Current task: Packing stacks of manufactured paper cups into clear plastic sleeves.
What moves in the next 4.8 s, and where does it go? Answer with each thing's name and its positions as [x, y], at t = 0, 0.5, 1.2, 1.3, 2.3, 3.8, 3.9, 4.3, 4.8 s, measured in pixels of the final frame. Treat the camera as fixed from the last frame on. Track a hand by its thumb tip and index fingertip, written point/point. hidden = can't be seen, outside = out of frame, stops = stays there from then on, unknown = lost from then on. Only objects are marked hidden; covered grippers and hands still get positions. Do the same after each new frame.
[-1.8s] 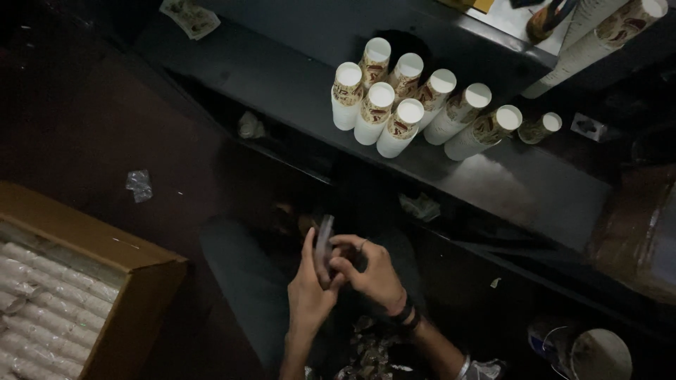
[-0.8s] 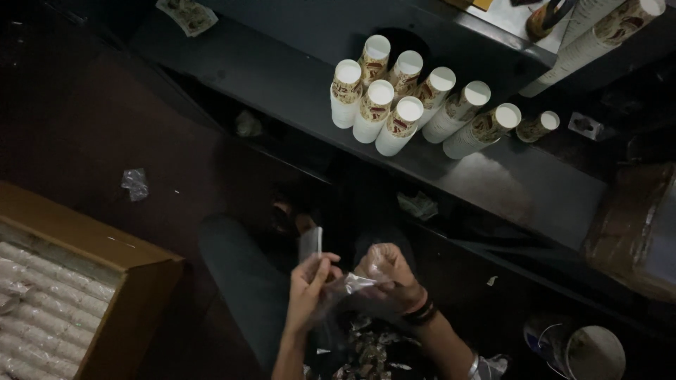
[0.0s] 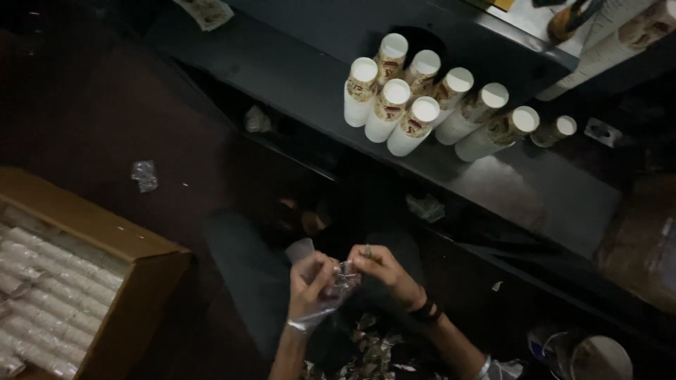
stack of printed paper cups: [413, 126] [413, 126] [411, 186] [366, 226] [337, 334] hidden hidden hidden hidden
bunch of clear plastic sleeves: [302, 254] [355, 258] [361, 172] [361, 182] [307, 269] [335, 250] [326, 243] [317, 258] hidden
clear plastic sleeve: [330, 293] [359, 313] [400, 191] [366, 226] [336, 321] hidden hidden hidden hidden
clear plastic sleeve: hidden hidden hidden hidden hidden [363, 278] [355, 275] [305, 285] [305, 323]
left hand: [330, 265]/[332, 272] [370, 286]/[369, 285] [389, 181]/[391, 181] [387, 194]/[390, 194] [321, 276]/[330, 283] [331, 260]/[340, 270] [326, 255]/[339, 265] [337, 261]/[335, 254] [341, 268]/[344, 273]
right hand: [358, 257]/[352, 276] [384, 293]/[378, 295] [418, 167]/[422, 160] [401, 195]/[396, 190] [320, 287]/[316, 279] [384, 255]/[384, 258] [371, 250]/[381, 264] [343, 244]/[336, 235] [342, 279]/[341, 285]

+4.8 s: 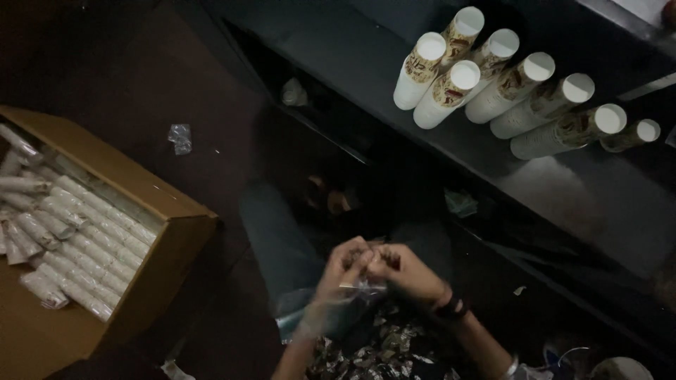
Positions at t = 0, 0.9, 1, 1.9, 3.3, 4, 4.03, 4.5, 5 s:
stack of printed paper cups: [446, 95] [446, 95] [440, 105] [364, 309] hidden hidden hidden hidden hidden
clear plastic sleeve: [330, 303] [428, 86] [413, 96] [364, 295] hidden hidden hidden hidden hidden
clear plastic sleeve: hidden hidden hidden hidden [362, 257] [358, 248] [358, 251] [369, 253] [370, 269]
left hand: [371, 254]/[372, 260] [418, 72]/[425, 78] [410, 102]/[413, 106] [356, 272]/[363, 275] [365, 254]/[364, 236] [340, 232]/[364, 234] [346, 235]/[367, 235] [364, 240]/[367, 228] [359, 253]/[363, 251]
right hand: [372, 265]/[369, 271] [480, 68]/[482, 63] [465, 96]/[467, 89] [402, 207]/[383, 207] [370, 242]/[365, 242] [376, 232]/[364, 227] [376, 232]/[364, 226] [384, 229]/[374, 230] [380, 235]/[366, 240]

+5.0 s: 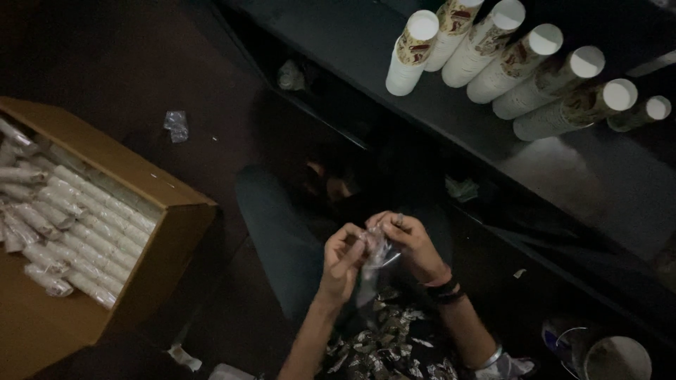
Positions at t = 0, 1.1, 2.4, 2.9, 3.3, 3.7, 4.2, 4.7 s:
stack of printed paper cups: [411, 54] [411, 54] [362, 300] [347, 289] hidden hidden hidden hidden
stack of printed paper cups: [483, 44] [483, 44] [483, 44] [483, 44] [483, 44] [443, 36] [439, 37] [444, 24]
stack of printed paper cups: [513, 64] [513, 64] [513, 64] [513, 64] [513, 64] [477, 52] [481, 35] [479, 39]
stack of printed paper cups: [548, 83] [548, 83] [548, 83] [548, 83] [548, 83] [514, 61] stops
stack of printed paper cups: [575, 110] [575, 110] [575, 110] [575, 110] [563, 108] [539, 89] stops
clear plastic sleeve: [375, 259] [408, 54] [363, 290] [347, 284] hidden hidden hidden hidden
left hand: [364, 243]/[368, 241] outside [368, 251]/[373, 239] [340, 257]/[336, 257] [151, 267]/[171, 257] [283, 219]/[278, 216] stops
right hand: [385, 224]/[371, 230] [473, 60]/[450, 55] [380, 242]/[370, 260] [372, 237]/[366, 220] [521, 122]/[593, 102] [494, 115]/[563, 100] [421, 104]/[439, 77] [408, 105]/[423, 75]

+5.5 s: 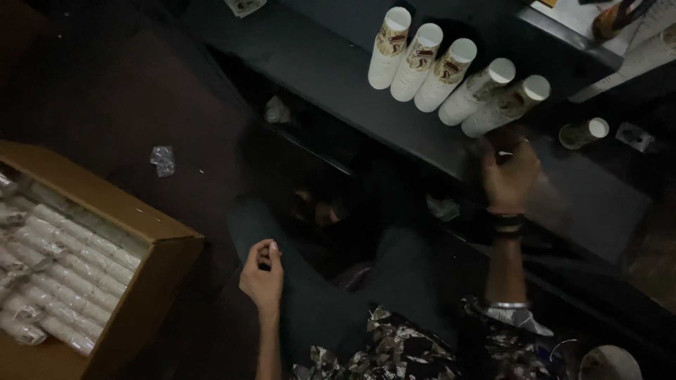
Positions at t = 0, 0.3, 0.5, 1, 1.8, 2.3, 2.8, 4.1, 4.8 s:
long stack of printed paper cups: hidden hidden hidden hidden hidden [269, 264] [444, 230] [609, 86] outside
left hand: [272, 244]/[271, 242] [276, 244]/[272, 243] [300, 233]/[298, 233] [353, 224]/[349, 217] [340, 216]/[336, 208] [260, 244]/[245, 184] [361, 256]/[378, 252] [453, 283]/[455, 275] [452, 282]/[456, 276]
right hand: [487, 139]/[499, 133] [491, 146]/[501, 141] [546, 178]/[560, 158] unknown

